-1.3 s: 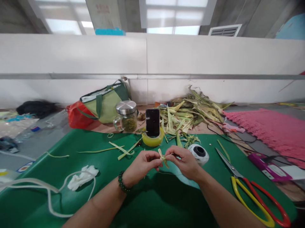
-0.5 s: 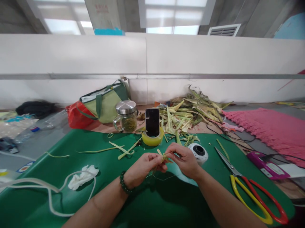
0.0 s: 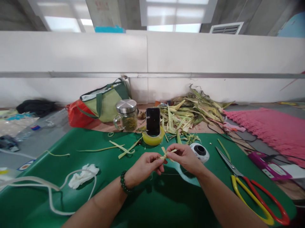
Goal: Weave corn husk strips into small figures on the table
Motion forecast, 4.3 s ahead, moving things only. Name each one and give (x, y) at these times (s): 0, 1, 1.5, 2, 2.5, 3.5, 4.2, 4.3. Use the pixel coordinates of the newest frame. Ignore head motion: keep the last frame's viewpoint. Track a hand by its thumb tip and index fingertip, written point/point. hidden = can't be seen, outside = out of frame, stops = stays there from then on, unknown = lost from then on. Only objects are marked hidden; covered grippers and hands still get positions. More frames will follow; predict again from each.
small woven corn husk figure: (165, 156) (164, 161) (164, 161) (165, 160) (164, 160) (165, 165) (166, 159) (166, 159)
left hand: (169, 158)/(166, 165) (167, 162)/(164, 174) (170, 167)/(166, 172) (165, 164)/(164, 174) (167, 162)/(164, 174) (168, 157)/(169, 168) (172, 161)/(168, 170) (172, 161)/(167, 172)
right hand: (165, 154)/(166, 157) (164, 159)/(165, 160) (165, 160)/(166, 161) (165, 159)/(166, 159) (164, 159)/(164, 160) (165, 155)/(165, 158) stops

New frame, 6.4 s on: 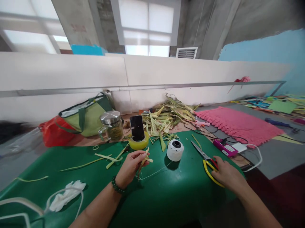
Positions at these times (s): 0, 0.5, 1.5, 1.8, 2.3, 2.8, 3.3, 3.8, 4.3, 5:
small woven corn husk figure: (145, 158) (146, 160) (150, 164) (151, 166) (151, 166) (150, 167) (150, 167) (145, 164) (142, 160) (144, 159)
scissors with red and yellow handles: (208, 160) (201, 164) (178, 174) (179, 177) (179, 183) (179, 186) (180, 187) (193, 164) (202, 150) (203, 158)
left hand: (149, 152)/(149, 155) (149, 155)/(150, 156) (155, 168)/(155, 165) (156, 170)/(154, 166) (156, 168)/(152, 164) (156, 169)/(155, 165) (157, 170)/(155, 166) (150, 159)/(152, 156) (146, 156)/(146, 154) (148, 154)/(143, 151)

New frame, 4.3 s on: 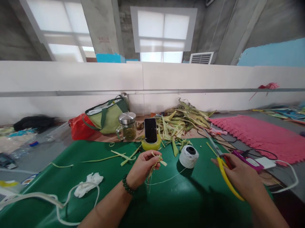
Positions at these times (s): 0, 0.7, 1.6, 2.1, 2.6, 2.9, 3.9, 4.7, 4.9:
small woven corn husk figure: (157, 161) (159, 160) (153, 152) (156, 154) (155, 153) (152, 153) (159, 159) (161, 158) (159, 156)
scissors with red and yellow handles: (221, 159) (221, 168) stops
left hand: (162, 157)/(161, 155) (163, 155)/(157, 152) (153, 148)/(150, 145) (158, 151)/(154, 149) (159, 151)/(153, 149) (154, 147)/(149, 146) (164, 159)/(161, 155) (166, 158)/(160, 159) (163, 155)/(159, 154)
right hand: (215, 161)/(219, 159) (185, 168)/(181, 166) (168, 164)/(164, 166) (159, 160)/(159, 163) (156, 162)/(157, 165) (158, 163)/(157, 172) (163, 157)/(162, 155) (165, 152)/(164, 155) (163, 155)/(163, 158)

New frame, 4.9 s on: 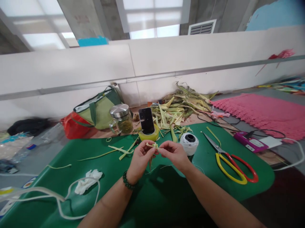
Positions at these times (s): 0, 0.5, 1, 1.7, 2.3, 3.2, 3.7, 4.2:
small woven corn husk figure: (154, 148) (154, 148) (158, 153) (156, 150) (152, 151) (152, 151) (153, 154) (152, 154)
left hand: (158, 147)/(155, 146) (158, 147)/(154, 146) (159, 152)/(161, 152) (162, 150)/(159, 150) (160, 148)/(156, 150) (159, 147)/(154, 150) (160, 150)/(155, 152) (161, 151)/(156, 153)
right hand: (158, 148)/(159, 149) (160, 150)/(160, 153) (160, 148)/(161, 149) (159, 149)/(161, 146) (163, 144)/(165, 143) (228, 166)/(225, 158) (235, 169)/(234, 156) unknown

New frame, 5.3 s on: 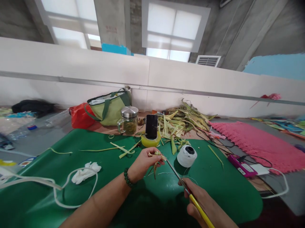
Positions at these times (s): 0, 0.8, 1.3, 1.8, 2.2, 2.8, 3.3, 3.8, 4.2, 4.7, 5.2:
small woven corn husk figure: (159, 158) (159, 160) (159, 160) (158, 159) (166, 165) (166, 160) (169, 166) stops
scissors with red and yellow handles: (184, 186) (183, 187) (186, 189) (189, 188) (201, 171) (218, 171) (218, 167) stops
left hand: (165, 156)/(160, 157) (167, 159)/(162, 159) (167, 159)/(160, 160) (167, 159)/(161, 160) (171, 170)/(167, 163) (169, 160)/(164, 162) (172, 167)/(167, 166) (171, 171)/(164, 169) (171, 169)/(166, 167) (170, 160)/(164, 162) (170, 159)/(163, 161)
right hand: (189, 209)/(179, 193) (186, 210)/(177, 194) (194, 214)/(177, 190) (193, 200)/(183, 191) (189, 172)/(189, 164) (219, 172)/(221, 169) (190, 163)/(183, 161) (166, 161)/(166, 166) (165, 161)/(165, 162) (163, 160)/(167, 162) (165, 157)/(166, 162)

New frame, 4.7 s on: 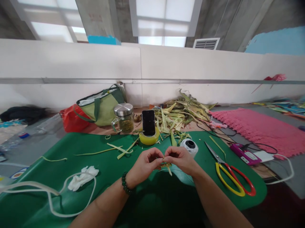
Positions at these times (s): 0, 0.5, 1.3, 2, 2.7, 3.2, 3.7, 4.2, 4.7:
small woven corn husk figure: (166, 165) (166, 166) (165, 163) (164, 162) (165, 161) (166, 164) (164, 163) (161, 159) (163, 163)
scissors with red and yellow handles: (221, 163) (221, 163) (221, 163) (221, 163) (221, 163) (221, 163) (221, 163) (227, 163) hidden
right hand: (161, 159)/(166, 160) (163, 155)/(165, 161) (162, 154)/(164, 159) (163, 153)/(165, 159) (163, 154)/(167, 158) (163, 156)/(168, 161) (215, 161)/(215, 161) (231, 170)/(232, 161) unknown

